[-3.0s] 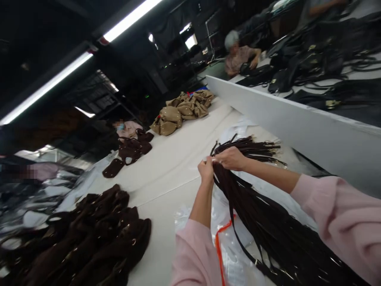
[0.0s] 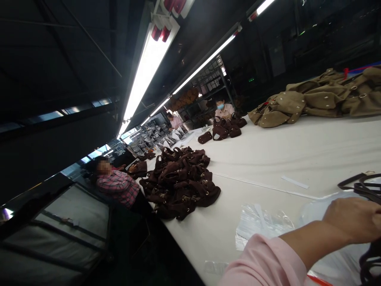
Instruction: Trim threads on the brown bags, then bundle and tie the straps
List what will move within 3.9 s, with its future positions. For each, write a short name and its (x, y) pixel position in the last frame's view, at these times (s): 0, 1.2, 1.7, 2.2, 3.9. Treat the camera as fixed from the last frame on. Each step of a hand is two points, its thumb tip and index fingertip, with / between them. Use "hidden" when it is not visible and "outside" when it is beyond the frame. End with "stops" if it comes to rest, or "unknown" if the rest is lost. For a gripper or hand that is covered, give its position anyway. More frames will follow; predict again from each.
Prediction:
white fabric tie strip: hidden outside (377, 221) outside outside
orange fabric tie strip: (319, 280) (319, 280) (319, 280) (319, 280) outside
left hand: outside (378, 223)/outside (378, 225)/(378, 223) (362, 218)/(367, 219) outside

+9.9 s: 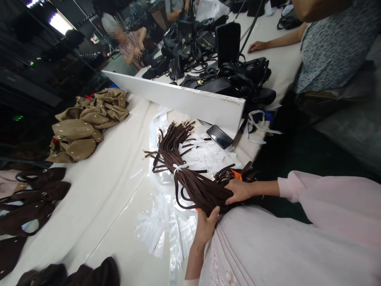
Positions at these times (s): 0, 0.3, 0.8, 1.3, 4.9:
bundle of dark brown straps: (198, 187) (194, 171) (168, 169) (171, 191) (171, 191)
white fabric tie strip: (180, 168) (169, 150) (137, 157) (149, 182) (149, 182)
orange fabric tie strip: (236, 175) (236, 175) (236, 175) (198, 207) (200, 196)
left hand: (218, 207)/(217, 204) (199, 179)/(198, 188) (174, 170)/(173, 180) (186, 195)/(189, 196) (194, 195)/(196, 196)
right hand: (226, 204)/(230, 198) (215, 187)/(217, 185) (181, 170)/(185, 167) (192, 168)/(199, 170) unknown

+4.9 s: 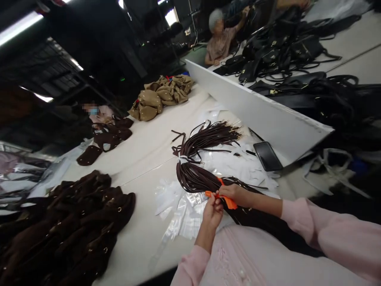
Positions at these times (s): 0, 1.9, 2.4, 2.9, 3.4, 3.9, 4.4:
orange fabric tie strip: (220, 196) hidden (207, 189) (199, 188) (203, 180) (217, 192) (216, 190)

